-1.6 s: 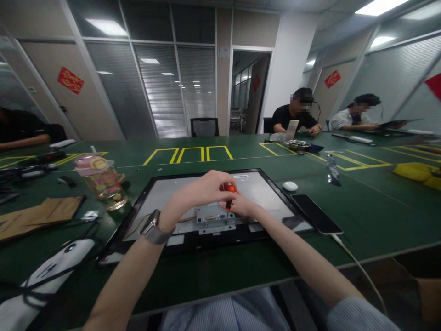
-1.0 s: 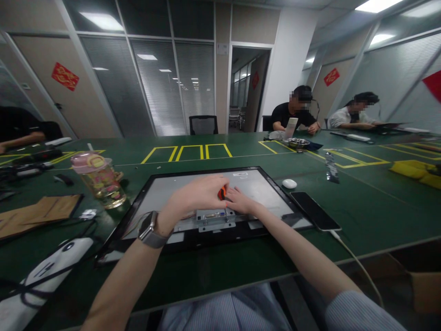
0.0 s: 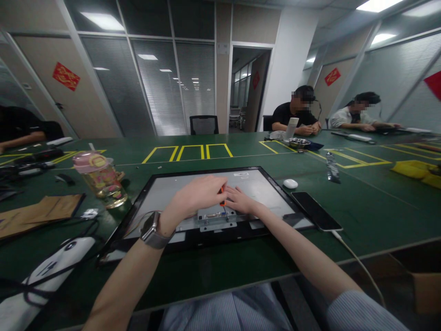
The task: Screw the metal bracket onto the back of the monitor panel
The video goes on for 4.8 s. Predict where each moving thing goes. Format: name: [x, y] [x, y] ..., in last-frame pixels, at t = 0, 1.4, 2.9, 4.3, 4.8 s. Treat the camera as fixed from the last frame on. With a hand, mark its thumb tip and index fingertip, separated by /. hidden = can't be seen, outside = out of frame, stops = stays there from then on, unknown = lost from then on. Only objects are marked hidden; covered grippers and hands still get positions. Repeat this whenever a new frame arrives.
left hand: [228, 193]/[221, 194] [228, 199]/[227, 192] [239, 188]/[232, 194] [232, 185]/[225, 192] [234, 187]/[223, 191]
right hand: [222, 202]/[218, 193] [234, 216]/[220, 203] [235, 219]/[223, 204] stops

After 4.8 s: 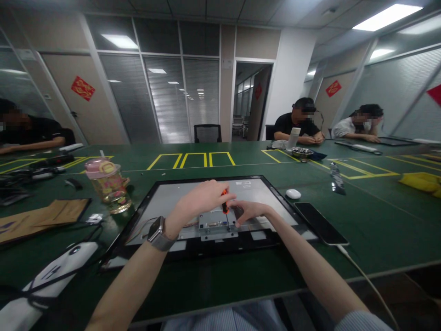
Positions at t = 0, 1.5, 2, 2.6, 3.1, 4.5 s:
left hand: [235, 196]/[225, 200] [234, 197]/[229, 199] [233, 194]/[226, 201] [233, 190]/[231, 198] [236, 191]/[236, 201] [237, 195]/[234, 203]

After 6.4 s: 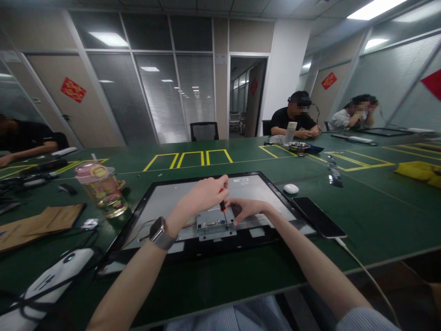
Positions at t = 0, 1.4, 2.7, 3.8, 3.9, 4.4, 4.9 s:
left hand: [225, 190]/[225, 190] [229, 201]/[227, 196] [229, 187]/[224, 200] [224, 188]/[222, 197] [227, 188]/[224, 193] stops

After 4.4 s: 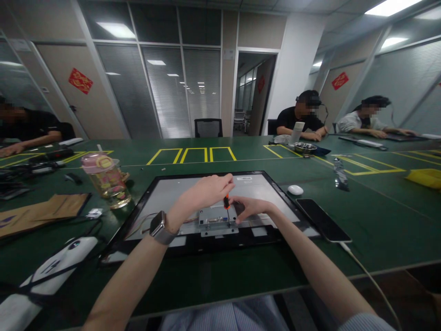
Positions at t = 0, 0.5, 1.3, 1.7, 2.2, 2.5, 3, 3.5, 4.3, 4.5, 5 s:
left hand: [232, 186]/[229, 191] [232, 187]/[228, 188] [232, 189]/[229, 195] [232, 189]/[230, 196] [231, 188]/[229, 195] [236, 190]/[231, 194] [238, 190]/[231, 194] [241, 190]/[232, 194] [233, 187]/[230, 194] stops

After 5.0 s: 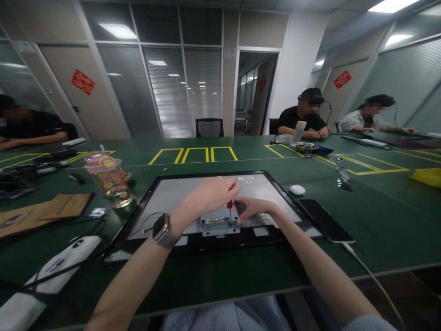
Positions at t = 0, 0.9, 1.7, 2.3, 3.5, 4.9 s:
left hand: [237, 189]/[231, 194] [240, 188]/[231, 192] [234, 186]/[230, 191] [240, 187]/[236, 191] [244, 190]/[231, 199] [241, 186]/[238, 188]

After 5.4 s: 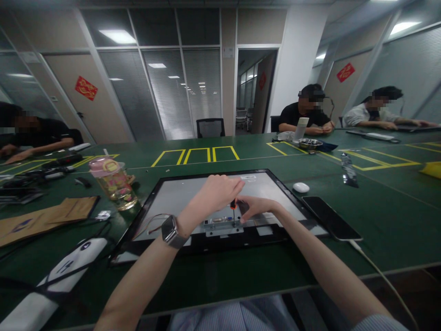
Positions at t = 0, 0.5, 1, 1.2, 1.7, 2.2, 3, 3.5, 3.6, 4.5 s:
orange and black screwdriver: [234, 202] [234, 202] [235, 202] [234, 203] [234, 203] [235, 201] [226, 201] [222, 202] [224, 203] [221, 201]
left hand: [241, 186]/[235, 192] [247, 187]/[232, 195] [247, 189]/[235, 196] [239, 188]/[234, 197] [238, 187]/[233, 195] [246, 190]/[237, 195] [225, 193]/[227, 186] [217, 194]/[222, 186] [221, 197]/[225, 192] [216, 194]/[218, 188]

